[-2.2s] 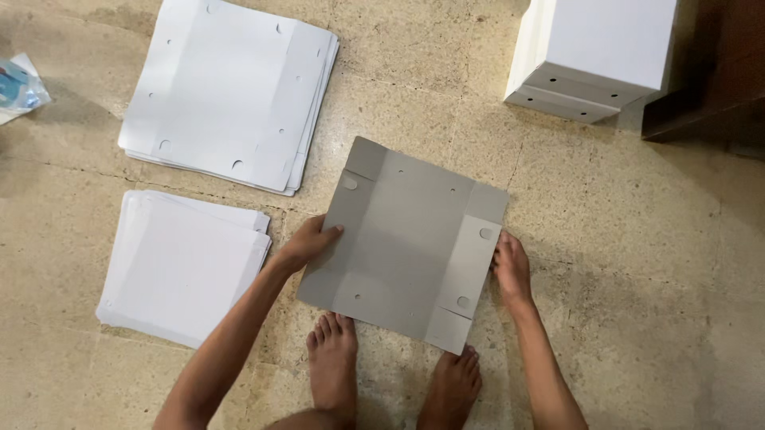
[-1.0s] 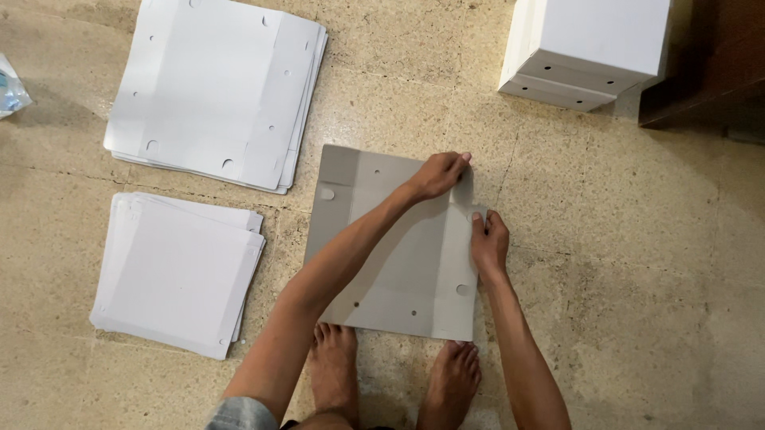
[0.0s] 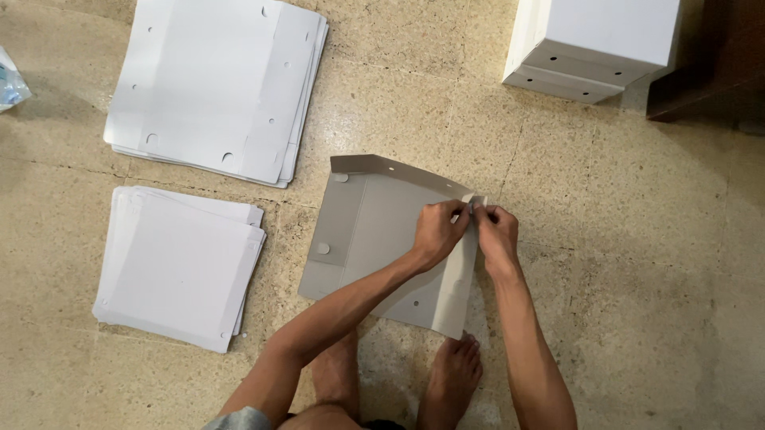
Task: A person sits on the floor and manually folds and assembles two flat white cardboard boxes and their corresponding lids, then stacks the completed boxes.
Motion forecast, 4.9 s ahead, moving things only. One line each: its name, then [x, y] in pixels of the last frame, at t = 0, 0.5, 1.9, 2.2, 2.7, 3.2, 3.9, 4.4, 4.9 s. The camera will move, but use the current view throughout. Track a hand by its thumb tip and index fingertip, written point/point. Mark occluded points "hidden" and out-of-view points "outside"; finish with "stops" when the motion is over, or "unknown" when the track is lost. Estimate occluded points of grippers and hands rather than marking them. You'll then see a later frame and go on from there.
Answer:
cardboard box base with grey interior: [392, 241] [391, 237] [386, 242] [383, 241] [385, 240] [383, 236] [380, 223] stops
left hand: [468, 210]/[471, 210] [463, 203]/[463, 203] [460, 212]/[462, 205] [465, 210]/[463, 202] [444, 256]/[430, 237] [436, 309]/[428, 308] [442, 278]/[434, 277] [438, 264]/[431, 275] [439, 266]/[435, 275]
right hand: [475, 204]/[470, 214] [474, 201]/[472, 215] [468, 200]/[464, 213] [468, 197]/[459, 207] [458, 259]/[460, 252] [456, 274]/[462, 295] [441, 277]/[451, 297] stops

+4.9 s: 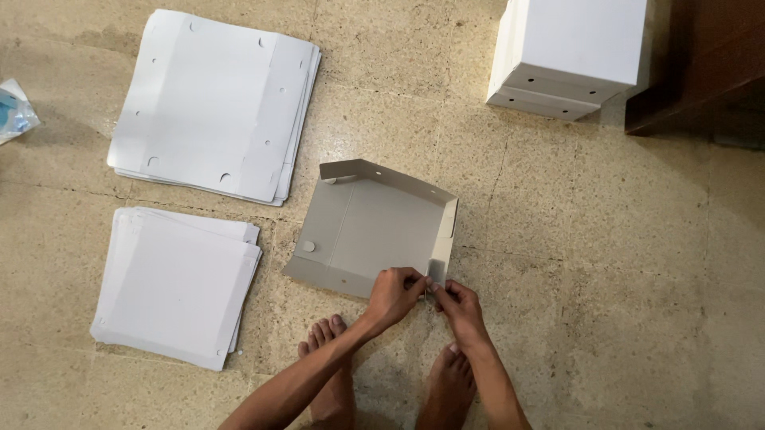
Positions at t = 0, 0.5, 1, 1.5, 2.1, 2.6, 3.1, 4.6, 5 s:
cardboard box base with grey interior: [373, 233] [371, 232] [368, 232] [364, 237] [357, 245] [352, 248] [369, 240] [403, 223] [399, 218]
left hand: [429, 278]/[426, 286] [427, 283]/[423, 278] [424, 285]/[422, 279] [427, 281]/[427, 275] [426, 280]/[421, 280] [423, 284]/[421, 270] [391, 327]/[406, 316] [442, 277]/[432, 272] [424, 269]/[423, 278]
right hand: [431, 284]/[441, 302] [427, 285]/[430, 294] [423, 285]/[429, 297] [426, 282]/[428, 290] [432, 275]/[423, 284] [438, 274]/[424, 285] [487, 259]/[490, 248] [448, 284]/[437, 271] [450, 272]/[455, 268]

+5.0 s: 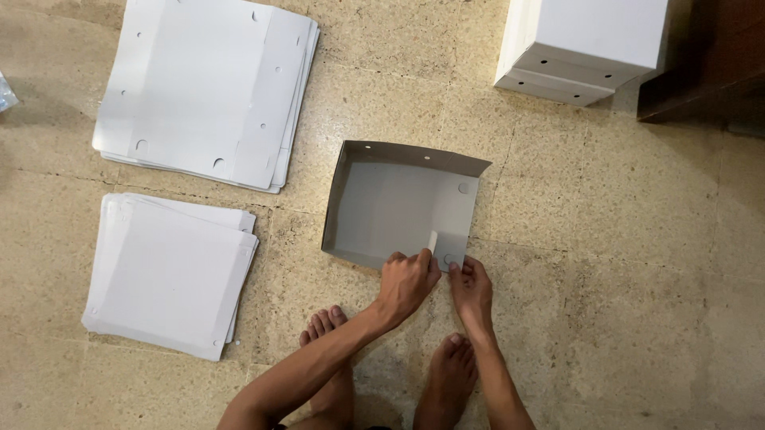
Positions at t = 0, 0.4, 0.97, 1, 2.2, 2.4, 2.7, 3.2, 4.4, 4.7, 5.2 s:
cardboard box base with grey interior: [402, 207] [397, 206] [394, 207] [394, 207] [380, 214] [382, 214] [381, 215] [388, 213] [372, 232] stops
left hand: [428, 260]/[426, 269] [426, 260]/[422, 269] [425, 264]/[427, 261] [425, 264]/[427, 261] [414, 268]/[419, 262] [414, 266]/[418, 261] [450, 173]/[466, 158] [445, 154]/[448, 158] [429, 194]/[422, 198] [423, 202]/[424, 204] [424, 207]/[426, 211]
right hand: [454, 263]/[458, 258] [437, 262]/[435, 272] [431, 264]/[434, 274] [432, 264]/[435, 274] [422, 269]/[418, 283] [424, 264]/[423, 279] [443, 199]/[453, 194] [452, 198]/[446, 206] [428, 201]/[429, 214] stops

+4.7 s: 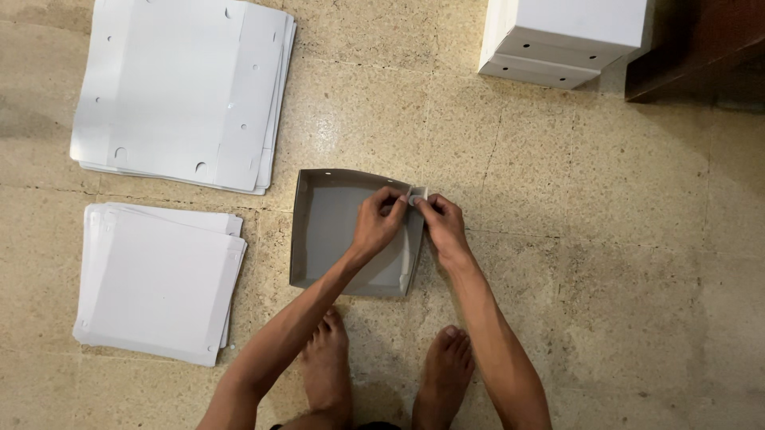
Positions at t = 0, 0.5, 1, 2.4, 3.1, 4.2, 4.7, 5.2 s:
cardboard box base with grey interior: [356, 232] [359, 234] [357, 235] [389, 198] [390, 196] [398, 187] [405, 176] [404, 172]
left hand: [406, 198]/[408, 199] [407, 203]/[409, 207] [413, 205]/[411, 207] [420, 258]/[429, 256] [346, 249]/[336, 216] [336, 220]/[312, 191] [351, 236]/[326, 194] [363, 230]/[348, 194]
right hand: [410, 198]/[416, 212] [411, 200]/[417, 211] [411, 202]/[416, 213] [429, 265]/[451, 227] [426, 252]/[440, 224] [410, 267]/[423, 244] [433, 257]/[440, 242] [439, 230]/[452, 206]

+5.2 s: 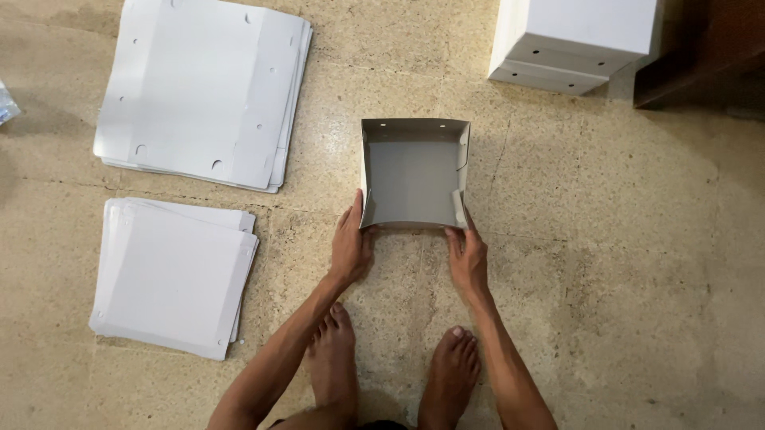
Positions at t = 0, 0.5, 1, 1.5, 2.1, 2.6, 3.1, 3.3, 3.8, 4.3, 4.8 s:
cardboard box base with grey interior: [414, 173] [411, 197] [410, 200] [410, 200] [410, 200] [410, 200] [410, 200] [410, 200] [443, 186] [405, 120] [405, 120]
cardboard lid with grey interior: [174, 278] [174, 278] [174, 278] [174, 278] [169, 279] [162, 298] [45, 318] [58, 271] [318, 226] [361, 235] [407, 288]
left hand: [373, 229]/[359, 193] [373, 254]/[350, 216] [267, 249]/[248, 218] [257, 243]/[253, 230] [236, 241]/[234, 239] [206, 247]/[179, 232] outside outside [153, 215]/[199, 191] [223, 194]/[265, 183] [362, 204]/[356, 176]
right hand: [448, 230]/[460, 207] [431, 257]/[461, 233] [426, 281]/[474, 250] [423, 280]/[468, 248] [437, 281]/[467, 250] [438, 281]/[466, 250] [441, 281]/[468, 251] [442, 281]/[470, 251] [429, 264]/[451, 228] [474, 191]/[477, 174] [464, 244]/[457, 247]

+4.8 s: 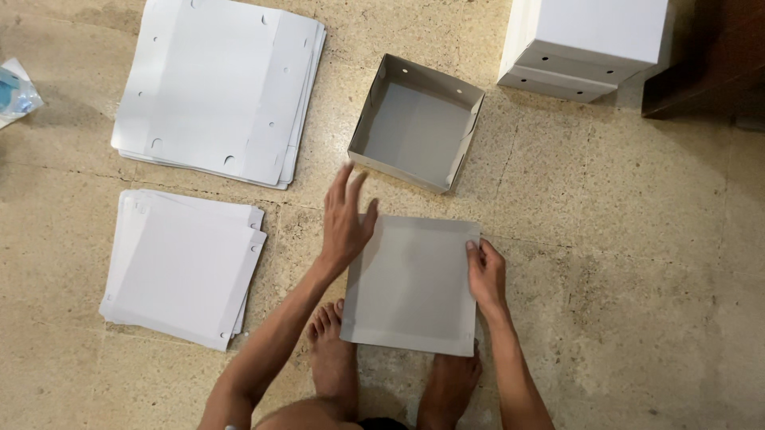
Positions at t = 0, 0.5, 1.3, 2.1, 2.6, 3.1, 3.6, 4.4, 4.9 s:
cardboard box base with grey interior: [416, 123] [422, 104] stops
cardboard lid with grey interior: [412, 284] [407, 265] [407, 255] [402, 254] [398, 255] [389, 248] stops
left hand: [372, 199]/[367, 172] [420, 155]/[422, 148] [466, 203]/[466, 203] [459, 210]/[461, 209] [455, 213]/[459, 208] [445, 215]/[451, 209] [440, 215]/[439, 212] [345, 196]/[328, 178] [349, 189]/[346, 183]
right hand: [471, 243]/[463, 246] [464, 229]/[458, 235] [467, 220]/[465, 219] [467, 214]/[467, 215] [460, 213]/[460, 213] [451, 214]/[449, 212] [444, 215]/[444, 215] [447, 213]/[449, 218] [449, 214]/[452, 223]

